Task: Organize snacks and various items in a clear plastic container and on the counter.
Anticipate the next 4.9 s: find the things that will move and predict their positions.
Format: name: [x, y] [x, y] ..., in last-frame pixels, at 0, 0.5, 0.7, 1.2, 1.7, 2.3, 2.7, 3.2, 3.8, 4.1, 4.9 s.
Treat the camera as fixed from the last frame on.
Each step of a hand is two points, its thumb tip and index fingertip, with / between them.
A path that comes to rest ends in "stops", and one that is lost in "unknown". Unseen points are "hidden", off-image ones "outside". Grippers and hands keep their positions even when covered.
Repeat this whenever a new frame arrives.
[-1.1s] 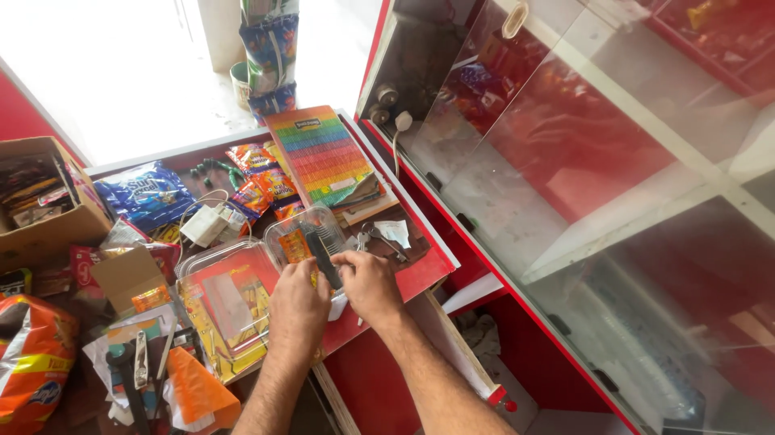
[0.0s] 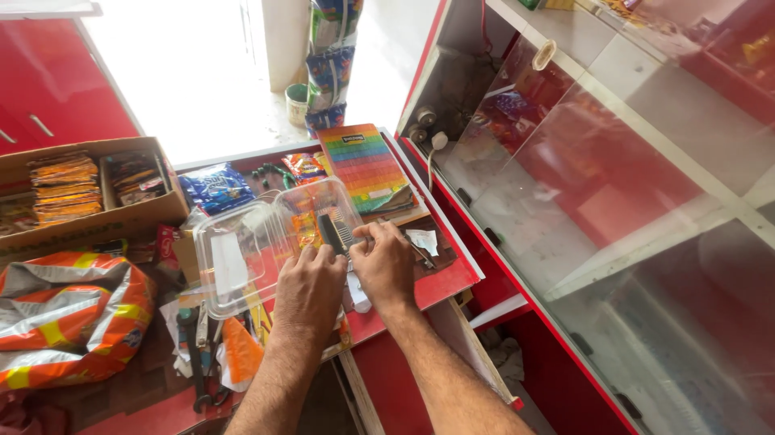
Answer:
clear plastic container with hinged lid: [279, 239] [275, 270] [271, 270] [267, 282] [263, 275] [273, 265] [295, 255] stops
small black comb: [334, 233] [303, 280] [291, 275] [315, 282] [320, 259] stops
white paper scrap: [358, 292] [358, 292] [358, 292] [358, 292] [358, 292] [366, 281] [371, 273] [391, 260] stops
left hand: [331, 276]/[334, 271] [305, 314]/[310, 308] [344, 304]/[312, 293] [300, 279]/[280, 262] [345, 269]/[349, 263] [353, 262]/[359, 252] [355, 265]/[354, 248] [348, 260]/[354, 242] [348, 257]/[356, 244] [346, 256]/[356, 245] [339, 248]/[346, 238]
right hand: [362, 243]/[359, 234] [340, 285]/[337, 279] [354, 260]/[349, 254] [351, 270]/[344, 264] [361, 273]/[354, 260] [365, 276]/[367, 272] [379, 274]/[374, 265] [358, 268]/[356, 263] [352, 269]/[355, 264] [349, 274]/[352, 269] [355, 294]/[357, 279]

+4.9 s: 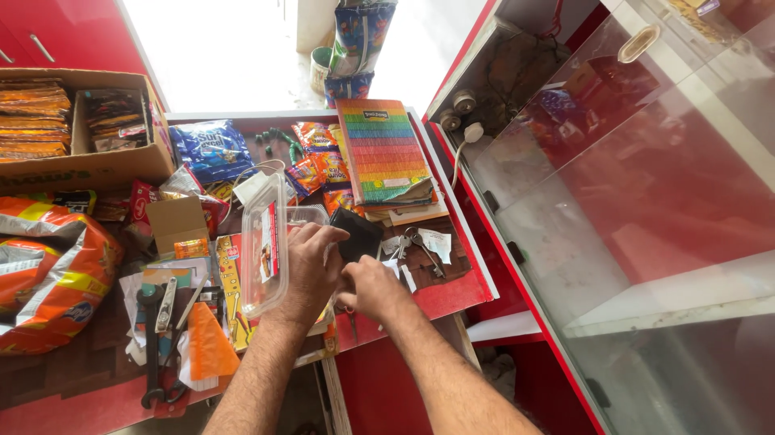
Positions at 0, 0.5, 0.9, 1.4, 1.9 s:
clear plastic container with hinged lid: [279, 245] [278, 243] [276, 251] [238, 265] [235, 265]
small metal scissors: [352, 321] [366, 285] [377, 257] [348, 247] [309, 234]
left hand: [334, 246]/[343, 236] [332, 249]/[337, 241] [314, 247]/[320, 237] [276, 267]/[266, 237] [286, 238]/[282, 236]
right hand: [342, 295]/[348, 279] [339, 309]/[342, 284] [347, 299]/[346, 283] [360, 272]/[356, 266] [326, 233]/[331, 213]

